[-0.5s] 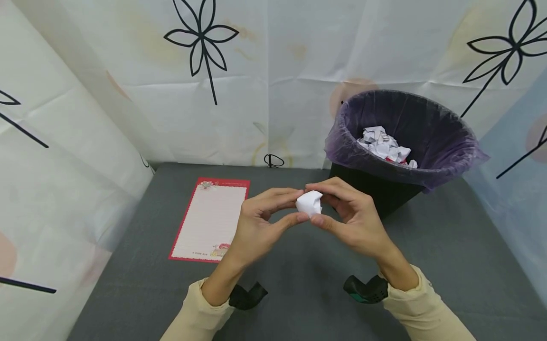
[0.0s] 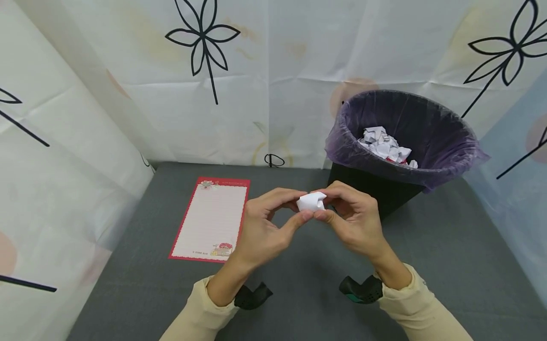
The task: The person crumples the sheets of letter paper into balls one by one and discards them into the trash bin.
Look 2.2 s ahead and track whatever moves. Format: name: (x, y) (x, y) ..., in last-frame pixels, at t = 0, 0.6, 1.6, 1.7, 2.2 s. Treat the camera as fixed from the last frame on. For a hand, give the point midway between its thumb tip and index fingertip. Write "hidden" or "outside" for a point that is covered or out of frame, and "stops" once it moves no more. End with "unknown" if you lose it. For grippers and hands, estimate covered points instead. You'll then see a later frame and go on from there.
crumpled white paper ball: (312, 202) (313, 201) (406, 89) (416, 83) (444, 63)
left hand: (310, 208) (311, 208) (399, 91) (410, 83) (438, 62)
right hand: (315, 207) (315, 204) (409, 92) (419, 85) (448, 62)

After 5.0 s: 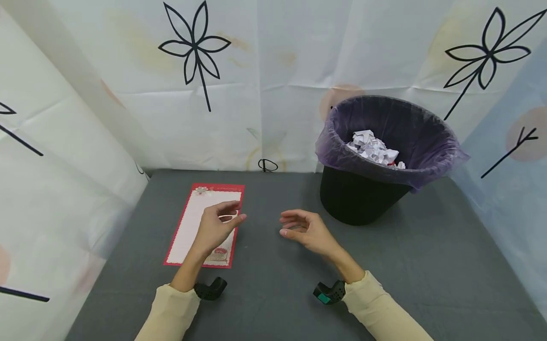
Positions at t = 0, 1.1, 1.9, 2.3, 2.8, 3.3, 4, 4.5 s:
red-bordered letter paper: (197, 221) (209, 224) (220, 234) (248, 227) (274, 225) (283, 219) (285, 212) (283, 205)
left hand: (241, 211) (183, 221) (192, 223) (215, 222) (238, 219) (241, 226) (233, 216) (228, 210)
right hand: (280, 224) (235, 224) (247, 223) (272, 220) (300, 217) (313, 218) (330, 215) (329, 214)

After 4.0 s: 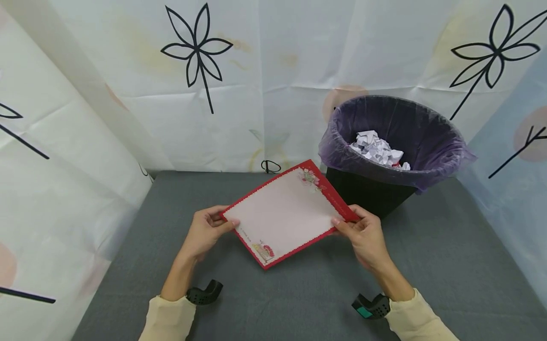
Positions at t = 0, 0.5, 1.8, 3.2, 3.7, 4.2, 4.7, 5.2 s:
left hand: (235, 218) (231, 212) (266, 213) (282, 220) (284, 217) (279, 218) (283, 220) (279, 219)
right hand: (334, 217) (332, 216) (319, 218) (296, 217) stops

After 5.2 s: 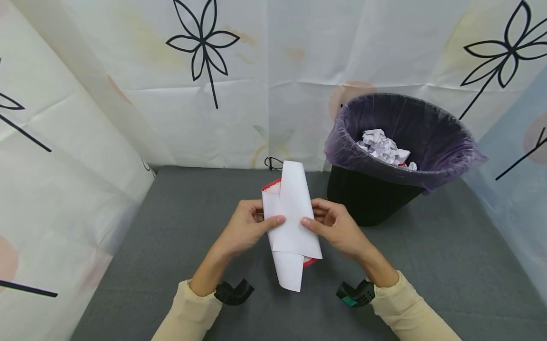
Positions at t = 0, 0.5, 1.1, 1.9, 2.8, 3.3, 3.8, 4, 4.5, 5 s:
red-bordered letter paper: (291, 223) (295, 218) (291, 203) (295, 203) (305, 192) (299, 189) (291, 183) (292, 183) (302, 184) (301, 183)
left hand: (283, 217) (286, 221) (283, 211) (290, 212) (294, 217) (290, 208) (288, 199) (288, 200) (294, 205) (293, 205)
right hand: (297, 216) (304, 210) (311, 212) (301, 205) (304, 200) (310, 200) (299, 212) (299, 210) (303, 203) (303, 200)

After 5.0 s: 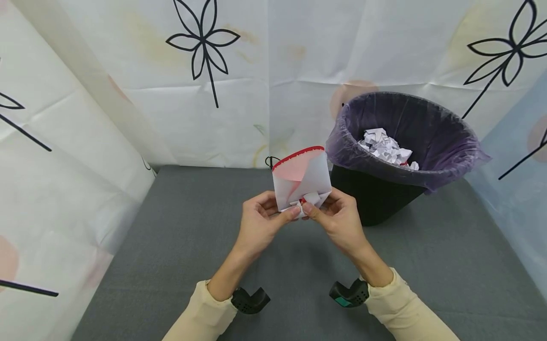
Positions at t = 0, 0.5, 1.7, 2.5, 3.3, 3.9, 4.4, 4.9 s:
red-bordered letter paper: (302, 183) (304, 179) (314, 176) (317, 180) (317, 178) (315, 175) (315, 175) (321, 172)
right hand: (303, 200) (302, 201) (308, 199) (309, 199) (309, 198) (310, 195) (310, 195) (314, 192)

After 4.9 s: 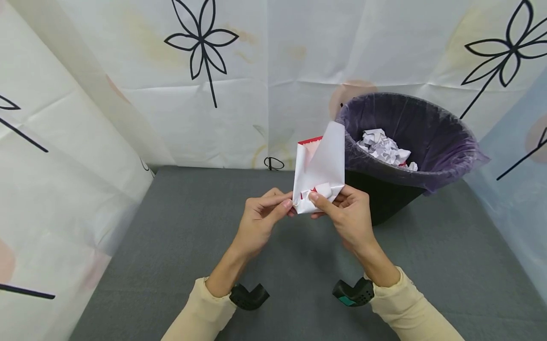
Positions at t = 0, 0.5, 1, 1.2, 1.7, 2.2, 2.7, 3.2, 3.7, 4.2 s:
red-bordered letter paper: (320, 172) (312, 177) (303, 175) (305, 175) (300, 173) (297, 176) (299, 181) (300, 182) (304, 179) (311, 178)
left hand: (295, 201) (300, 205) (293, 202) (293, 202) (290, 200) (290, 201) (295, 200) (295, 198) (298, 198) (307, 202)
right hand: (313, 193) (305, 200) (309, 197) (313, 199) (312, 197) (308, 198) (309, 204) (305, 201) (307, 192) (314, 192)

